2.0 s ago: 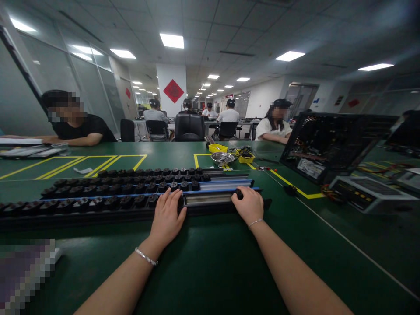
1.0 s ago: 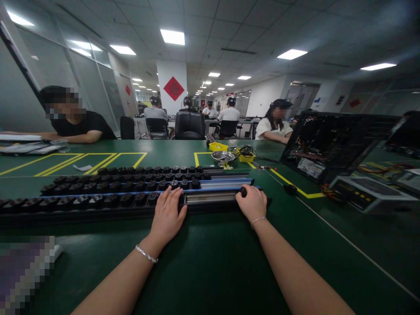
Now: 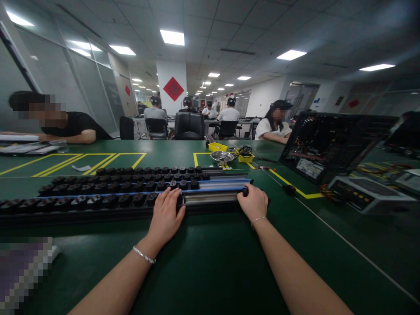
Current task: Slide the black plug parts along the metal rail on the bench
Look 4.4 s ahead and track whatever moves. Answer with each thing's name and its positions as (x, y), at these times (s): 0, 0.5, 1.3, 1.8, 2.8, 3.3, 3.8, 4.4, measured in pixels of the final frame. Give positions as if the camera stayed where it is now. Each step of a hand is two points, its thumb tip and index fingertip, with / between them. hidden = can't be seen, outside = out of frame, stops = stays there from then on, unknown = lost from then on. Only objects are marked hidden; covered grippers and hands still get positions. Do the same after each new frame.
black plug part: (245, 192) (248, 191) (250, 190) (251, 190) (254, 190) (255, 189) stops
right hand: (243, 194)/(244, 186) (245, 194)/(246, 185) (247, 193)/(248, 186) (248, 193)/(250, 186) (251, 193)/(253, 185) (252, 193)/(254, 185) (254, 192)/(255, 185) (257, 192)/(256, 184)

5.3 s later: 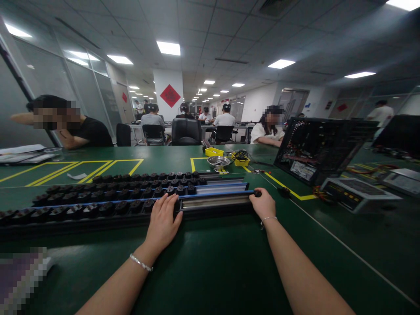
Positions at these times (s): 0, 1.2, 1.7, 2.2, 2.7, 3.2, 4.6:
black plug part: (257, 193) (284, 198) (276, 194) (275, 191) (274, 188) stops
black plug part: (177, 206) (177, 206) (177, 206) (177, 206) (177, 206) (185, 201) (188, 202)
left hand: (180, 212)/(179, 196) (180, 211)/(178, 196) (180, 212)/(180, 196) (181, 212)/(180, 197) (180, 212)/(176, 194) (165, 206)/(166, 195) (183, 212)/(184, 199)
right hand: (253, 196)/(254, 190) (277, 198)/(282, 195) (272, 196)/(276, 193) unknown

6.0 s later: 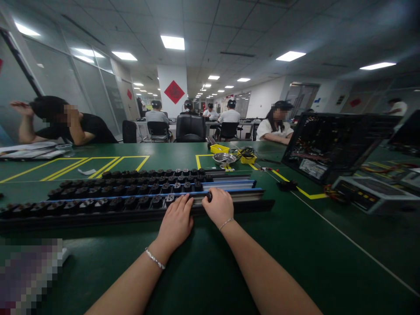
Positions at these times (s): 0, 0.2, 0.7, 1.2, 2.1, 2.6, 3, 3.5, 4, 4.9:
black plug part: (209, 197) (210, 196) (217, 197) (219, 196) (225, 194) (230, 195) (231, 194) (236, 195) (240, 194) (244, 192)
right hand: (207, 197)/(208, 197) (209, 197)/(209, 196) (213, 198)/(213, 196) (217, 197)/(216, 195) (222, 196)/(223, 191) (227, 197)/(227, 194) (228, 197)/(229, 194) (233, 196)/(234, 193) (236, 196)/(237, 192) (240, 195)/(244, 191)

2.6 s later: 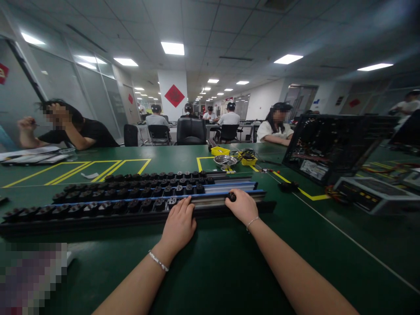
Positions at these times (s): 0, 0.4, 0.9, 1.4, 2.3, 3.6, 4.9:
black plug part: (232, 197) (233, 196) (238, 196) (241, 195) (246, 194) (253, 194) (257, 193)
right hand: (229, 198)/(229, 195) (230, 198)/(231, 195) (235, 198)/(236, 195) (238, 197)/(239, 194) (242, 196)/(245, 192) (249, 196)/(251, 191) (253, 196)/(256, 188)

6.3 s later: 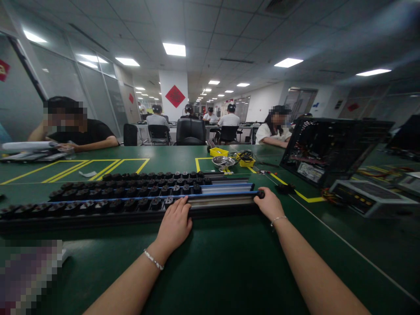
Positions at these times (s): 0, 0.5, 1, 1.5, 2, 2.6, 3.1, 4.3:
black plug part: (261, 194) (263, 194) (264, 194) (265, 194) (271, 195) (302, 203) (289, 191) (285, 193)
right hand: (257, 197)/(258, 190) (258, 196)/(259, 190) (259, 197)/(259, 190) (259, 197)/(260, 189) (265, 196)/(269, 191) (291, 201)/(296, 200) (283, 192)/(289, 189) (233, 200)/(230, 193)

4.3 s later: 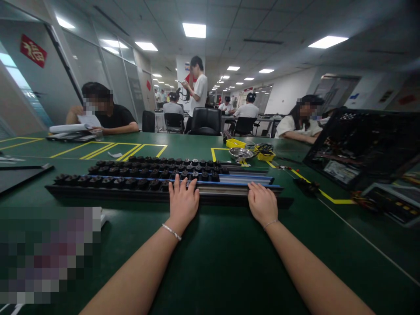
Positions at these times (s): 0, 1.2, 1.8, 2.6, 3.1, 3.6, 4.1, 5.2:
black plug part: hidden (207, 185) (207, 185) (207, 185) (207, 185) (211, 185) (215, 185) (219, 186)
left hand: (198, 191)/(196, 180) (195, 189)/(193, 179) (197, 189)/(194, 181) (201, 191)/(197, 181) (202, 192)/(198, 182) (205, 194)/(198, 184) (205, 195)/(200, 185) (208, 197)/(204, 188)

